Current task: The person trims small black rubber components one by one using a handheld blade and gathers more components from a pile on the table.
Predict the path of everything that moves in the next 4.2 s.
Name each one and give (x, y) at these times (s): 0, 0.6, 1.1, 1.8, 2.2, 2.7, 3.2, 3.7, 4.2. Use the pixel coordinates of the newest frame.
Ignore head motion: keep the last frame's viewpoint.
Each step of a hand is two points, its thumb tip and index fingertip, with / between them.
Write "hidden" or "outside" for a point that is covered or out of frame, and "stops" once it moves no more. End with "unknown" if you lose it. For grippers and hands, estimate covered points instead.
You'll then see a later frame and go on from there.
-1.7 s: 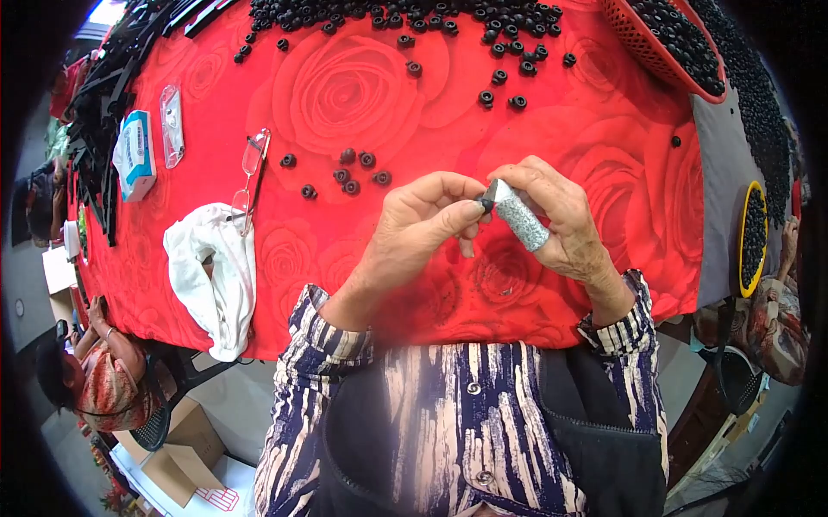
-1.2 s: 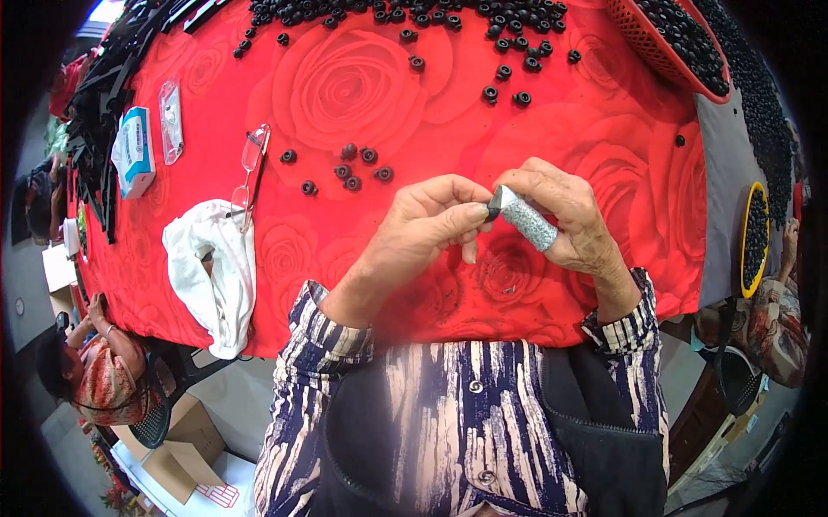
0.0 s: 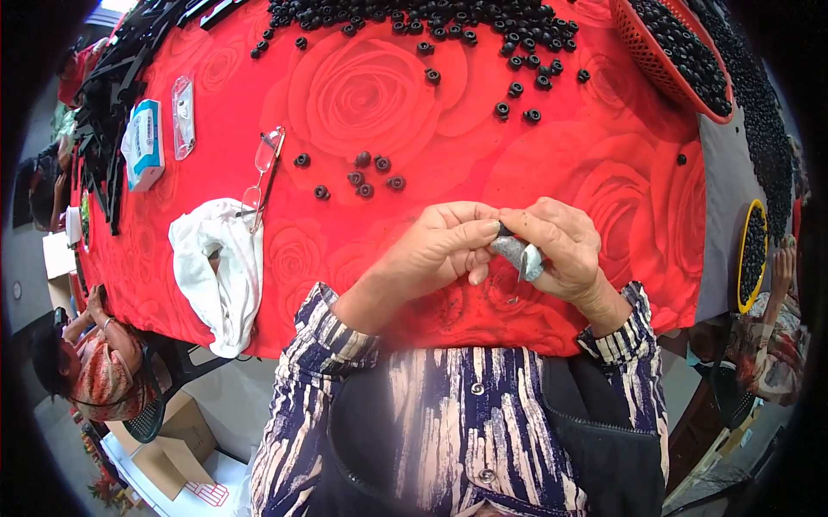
small blade with tape-wrapped handle: (529, 262) (521, 201) (509, 204) (514, 223) (521, 236) (530, 223) (511, 214) (500, 212) (504, 202)
small black rubber component: (502, 230) (500, 217) (496, 217) (476, 191) (507, 222) (467, 188) (373, 147) (386, 172) hidden
small bunch of black rubber components: (358, 176) (358, 176) (358, 176) (358, 176) (358, 176) (358, 176) (356, 180) (353, 183) (346, 215)
left hand: (487, 218)/(506, 222) (484, 214)/(501, 211) (481, 212)/(498, 209) (462, 189)/(480, 187) (489, 212)/(502, 215) (466, 194)/(460, 183) (373, 154)/(363, 145) (377, 179)/(360, 158) (369, 206)/(358, 193)
right hand: (504, 248)/(505, 210) (520, 221)/(516, 190) (516, 222)/(512, 191) (514, 237)/(513, 208) (506, 239)/(509, 204) (510, 214)/(518, 201) (503, 210)/(505, 198) (498, 211)/(500, 201) (490, 199)/(498, 192)

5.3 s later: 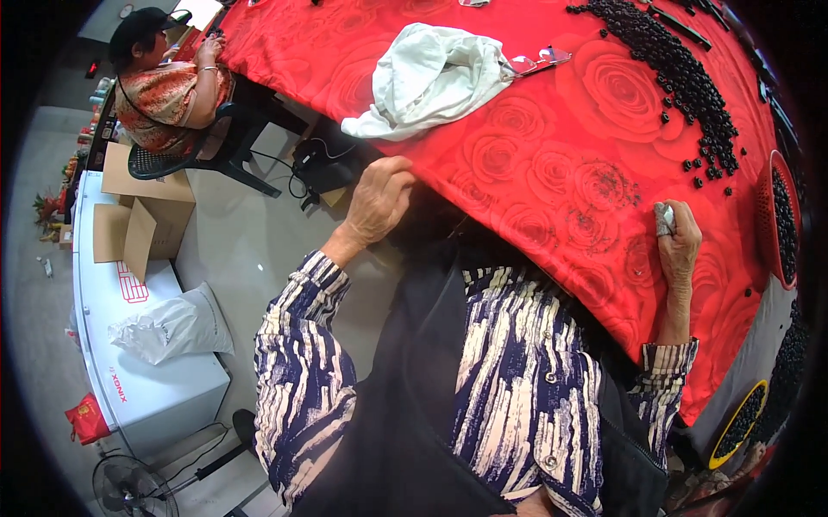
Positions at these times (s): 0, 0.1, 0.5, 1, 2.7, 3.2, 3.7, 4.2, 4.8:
small blade with tape-wrapped handle: (666, 216) (672, 222) (676, 223) (687, 227) (679, 226) (684, 221) (682, 225) stops
handful of black rubber components: hidden hidden hidden hidden (666, 157) (657, 178) (645, 200) stops
left hand: (407, 190)/(411, 178) (401, 192)/(404, 179) (508, 192)/(515, 168) (636, 130)/(637, 96) (657, 171)/(659, 132) (643, 244)/(666, 198) (615, 221)/(635, 193) (630, 219)/(638, 204) (599, 203)/(602, 185)
right hand: (660, 208)/(666, 207) (662, 210)/(668, 210) (667, 209)/(672, 211) (680, 209)/(684, 213) (674, 217)/(678, 217) (680, 214)/(684, 211) (676, 218)/(681, 213) (676, 221)/(682, 214) (675, 226)/(680, 215)

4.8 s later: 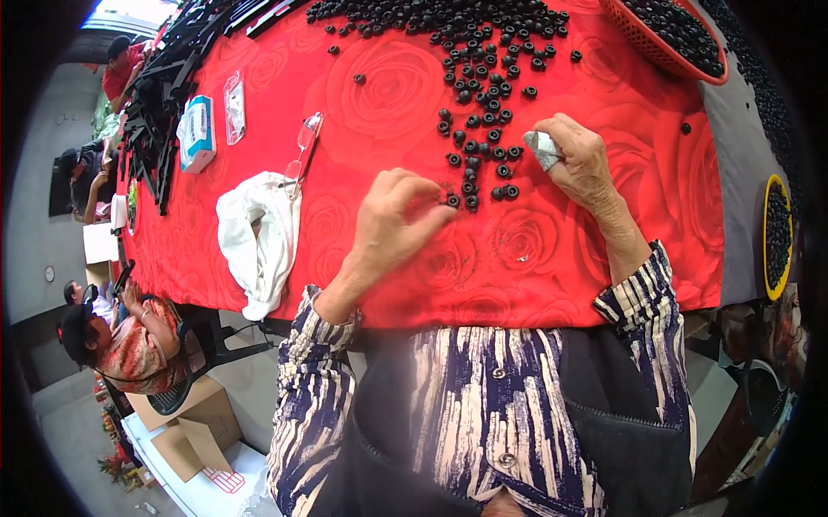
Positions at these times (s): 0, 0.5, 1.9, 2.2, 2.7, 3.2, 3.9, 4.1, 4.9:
small blade with tape-wrapped handle: (543, 145) (546, 146) (534, 222) (535, 226) (523, 234) (530, 251) (502, 184) stops
small black rubber component: (453, 202) (450, 198) (503, 212) (498, 207) (501, 211) (497, 208) (488, 199) stops
left hand: (439, 209)/(429, 193) (439, 197)/(442, 185) (485, 209)/(501, 209) (480, 204)/(499, 202) (482, 205)/(500, 204) (482, 203)/(499, 199) (473, 199)/(489, 190) stops
right hand: (540, 148)/(535, 134) (531, 144)/(536, 136) (500, 231)/(499, 198) (498, 226)/(497, 191) (503, 229)/(496, 192) (509, 231)/(502, 200) (510, 204)/(503, 170) (509, 205)/(503, 170) (508, 198)/(500, 170)

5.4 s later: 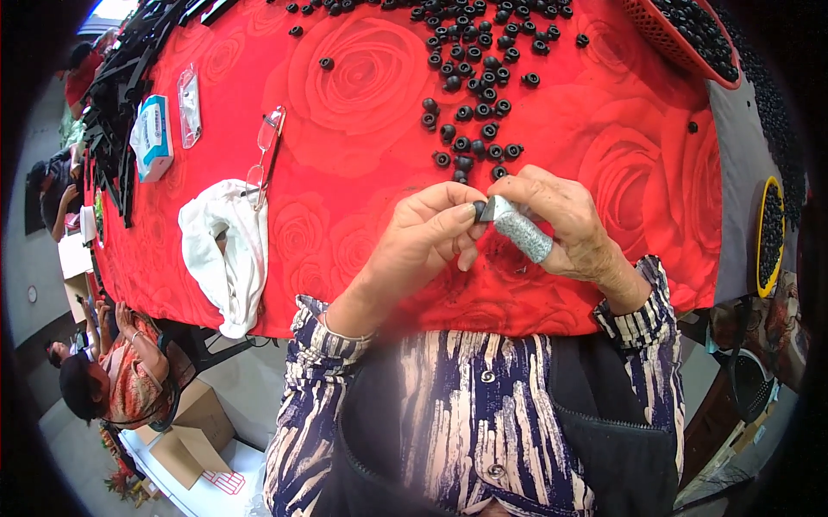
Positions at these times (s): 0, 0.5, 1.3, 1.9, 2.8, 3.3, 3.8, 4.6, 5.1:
small blade with tape-wrapped handle: (493, 208) (498, 192) (496, 204) (511, 225) (528, 244) (501, 198) (502, 207) (504, 223) (511, 256)
small black rubber component: (479, 211) (479, 212) (486, 220) (461, 189) (490, 214) (487, 216) (486, 214) (469, 199) (494, 223)
left hand: (460, 204)/(479, 199) (460, 205)/(482, 201) (466, 213)/(486, 207) (444, 188)/(465, 182) (473, 211)/(492, 206) (471, 212)/(487, 204) (470, 210)/(486, 203) (453, 196)/(473, 195) (477, 215)/(496, 216)
right hand: (505, 223)/(496, 188) (507, 207)/(502, 174) (508, 222)/(500, 190) (504, 245)/(502, 203) (504, 238)/(505, 204) (510, 217)/(502, 183) unknown

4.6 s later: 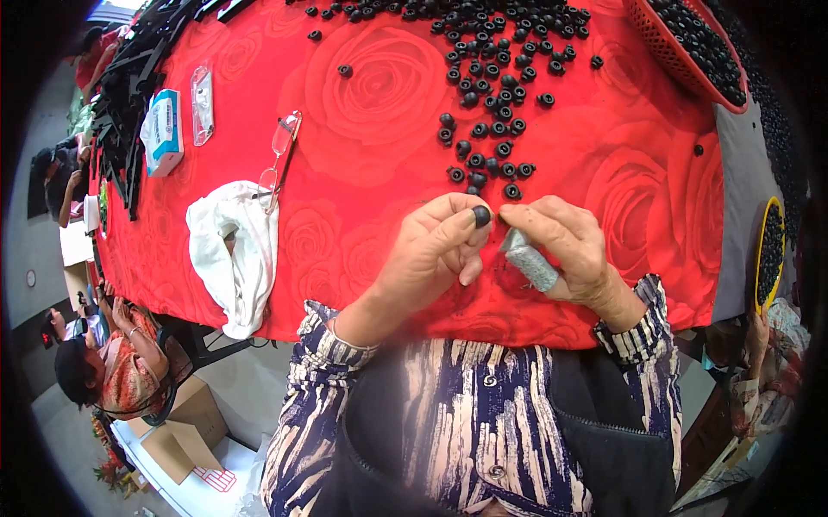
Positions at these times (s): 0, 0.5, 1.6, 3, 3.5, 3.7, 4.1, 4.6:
small blade with tape-wrapped handle: (512, 240) (517, 273) (525, 232) (515, 226) (508, 215) (507, 216) (504, 221) (507, 229)
small black rubber component: (480, 216) (503, 241) (466, 172) (380, 183) stops
small black rubber component: hidden hidden (452, 220) (492, 227) (494, 229) (494, 230) (494, 236) (496, 245)
left hand: (464, 212)/(483, 211) (487, 231)/(504, 232) (461, 182)/(462, 163) (480, 228)/(497, 221) (482, 231)/(498, 223) (482, 231)/(498, 223) (480, 232)/(499, 227) (483, 236)/(502, 238)
right hand: (509, 255)/(507, 211) (514, 260)/(504, 225) (515, 232)/(514, 206) (514, 246)/(515, 207) (517, 231)/(514, 197) (516, 232)/(515, 199) (514, 235)/(507, 203) (517, 241)/(508, 209)

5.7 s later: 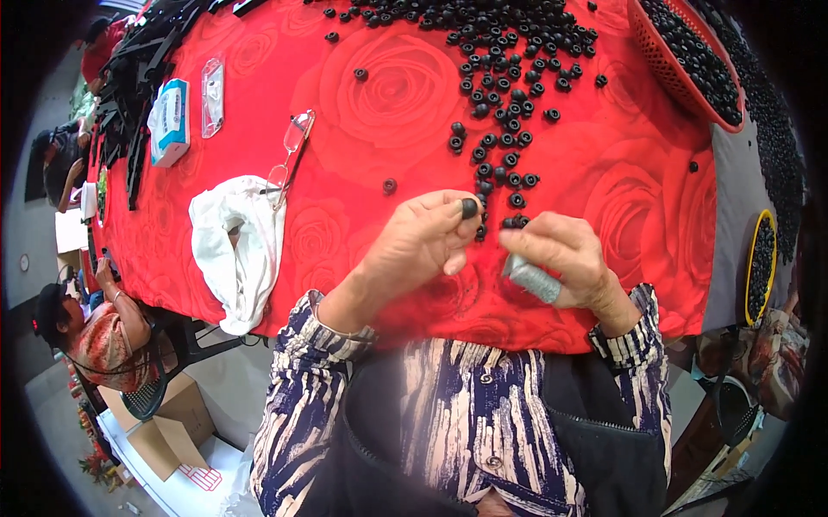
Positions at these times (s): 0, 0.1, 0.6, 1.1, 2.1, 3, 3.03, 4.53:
small blade with tape-wrapped handle: (514, 266) (535, 245) (523, 288) (529, 273) (517, 279) (516, 247) (516, 246) (513, 284)
small black rubber component: (468, 208) (483, 222) (504, 251) (471, 205) (492, 227) (378, 160) stops
small black rubber component: hidden hidden (463, 222) (463, 222) hidden (467, 228) (467, 228) (507, 261)
left hand: (452, 204)/(476, 207) (466, 213)/(488, 216) (492, 241)/(508, 249) (454, 206)/(463, 199) (487, 237)/(487, 222) (456, 233)/(462, 214) (455, 231)/(462, 212) (490, 249)/(504, 238)
right hand: (511, 280)/(504, 242) (513, 267)/(518, 217) (514, 273)/(512, 237) (511, 252)/(519, 235) (501, 267)/(500, 223) (508, 236)/(508, 213) (506, 241)/(508, 214) (494, 271)/(502, 233)

